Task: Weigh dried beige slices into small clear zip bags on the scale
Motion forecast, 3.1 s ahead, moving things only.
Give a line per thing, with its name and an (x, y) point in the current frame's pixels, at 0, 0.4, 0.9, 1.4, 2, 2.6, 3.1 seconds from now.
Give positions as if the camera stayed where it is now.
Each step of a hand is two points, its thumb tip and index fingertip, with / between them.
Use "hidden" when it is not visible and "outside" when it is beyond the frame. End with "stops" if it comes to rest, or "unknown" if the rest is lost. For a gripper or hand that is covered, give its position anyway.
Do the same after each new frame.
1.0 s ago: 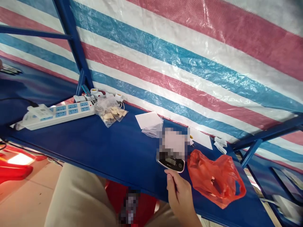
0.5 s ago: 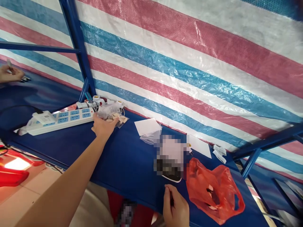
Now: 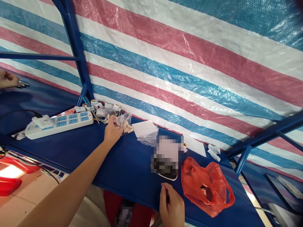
clear zip bag of pale beige slices: (124, 122) (161, 149) (208, 187) outside (228, 195) (234, 184) hidden
clear zip bag of dark and beige slices: (115, 119) (145, 143) (171, 173) (203, 210) (195, 189) (214, 181) (207, 161)
left hand: (123, 127)/(116, 118) (153, 149)/(145, 136) (175, 180)/(171, 153) (194, 222)/(211, 203) (198, 203)/(202, 171) (225, 193)/(229, 166) (217, 173)/(222, 154)
right hand: (164, 188)/(159, 187) (165, 184)/(169, 167) unknown

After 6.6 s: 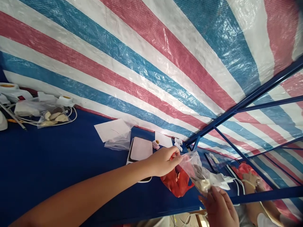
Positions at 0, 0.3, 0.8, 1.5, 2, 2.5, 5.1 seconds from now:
clear zip bag of dark and beige slices: (197, 173) (195, 177) (183, 163) (202, 171) (191, 163) (190, 164) (124, 137)
left hand: (183, 157)/(179, 161) (175, 153)/(176, 157) (178, 155)/(177, 153) (194, 153)/(191, 157) (183, 142)/(185, 146) (182, 141)/(184, 145) (134, 134)/(134, 127)
right hand: (213, 187)/(216, 191) (209, 182)/(212, 186) (193, 158)/(191, 157) (225, 173)/(226, 178) (211, 163)/(205, 163) (209, 162)/(201, 162) (150, 193)/(142, 197)

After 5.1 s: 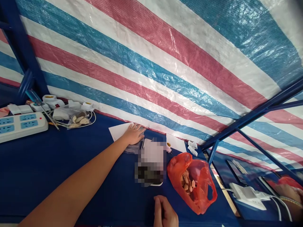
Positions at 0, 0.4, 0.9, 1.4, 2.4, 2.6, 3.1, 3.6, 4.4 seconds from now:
clear zip bag of brown and cream slices: (75, 117) (75, 117) (75, 117) (75, 116) (197, 205) (217, 217) hidden hidden (201, 175)
red plastic carrier bag: (192, 181) (192, 181) (192, 181) (192, 181) (192, 181) (192, 181) (199, 189) (195, 182) (190, 187)
left hand: (145, 135)/(145, 129) (146, 136)/(146, 130) (143, 129)/(144, 123) (81, 119)/(66, 110) (202, 203)/(215, 200) (209, 208)/(220, 192) (193, 191)/(194, 163) (181, 171)/(188, 161) (189, 167)/(187, 156)
right hand: (160, 197)/(152, 201) (161, 201)/(153, 201) (160, 200)/(154, 201) (159, 203)/(154, 200) (200, 216)/(188, 193) (227, 226)/(209, 211) unknown

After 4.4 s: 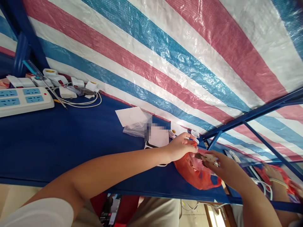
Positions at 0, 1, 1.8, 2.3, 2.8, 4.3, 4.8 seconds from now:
clear zip bag of brown and cream slices: (205, 160) (208, 155) (208, 153) (188, 174) (160, 203) (98, 166) (88, 180)
left hand: (198, 152)/(196, 142) (194, 151)/(194, 140) (192, 149)/(194, 141) (225, 177)/(212, 141) (163, 157)/(161, 150) (86, 162)/(92, 141) (48, 201)/(75, 184)
right hand: (205, 161)/(204, 156) (222, 155)/(220, 154) (231, 152)/(231, 151) unknown

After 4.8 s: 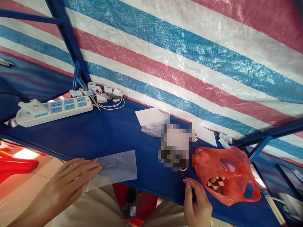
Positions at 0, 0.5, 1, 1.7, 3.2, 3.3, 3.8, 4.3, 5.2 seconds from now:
clear zip bag of dark and beige slices: hidden hidden hidden hidden hidden hidden hidden (162, 114) (182, 123)
clear zip bag of brown and cream slices: (113, 169) (149, 131) (156, 119) stops
left hand: (87, 179)/(103, 170) (147, 116)/(143, 117) (147, 114)/(144, 111) (144, 109)/(139, 112) (140, 109)/(137, 110) (140, 109)/(137, 110) (150, 114)/(144, 109) (152, 112)/(149, 107) (162, 117)/(155, 106)
right hand: (189, 186)/(185, 182) (188, 184)/(186, 181) (188, 184)/(186, 182) (187, 183)/(187, 181) (193, 154)/(190, 148) (187, 139)/(184, 134) (195, 129)/(192, 125) (183, 129)/(181, 126) (194, 124)/(192, 124)

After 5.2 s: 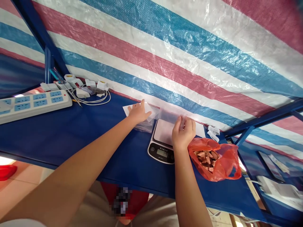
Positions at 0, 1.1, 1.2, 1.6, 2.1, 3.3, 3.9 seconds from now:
clear zip bag of dark and beige slices: (169, 117) (178, 123) stops
clear zip bag of brown and cream slices: (144, 115) (125, 131) (127, 132) (132, 138) (131, 136) (125, 127) (122, 119)
left hand: (151, 112)/(144, 101) (111, 121)/(115, 124) unknown
right hand: (181, 118)/(180, 118) (184, 119)/(180, 126) (184, 119)/(180, 126) (183, 119)/(180, 126) (184, 119)/(181, 127) stops

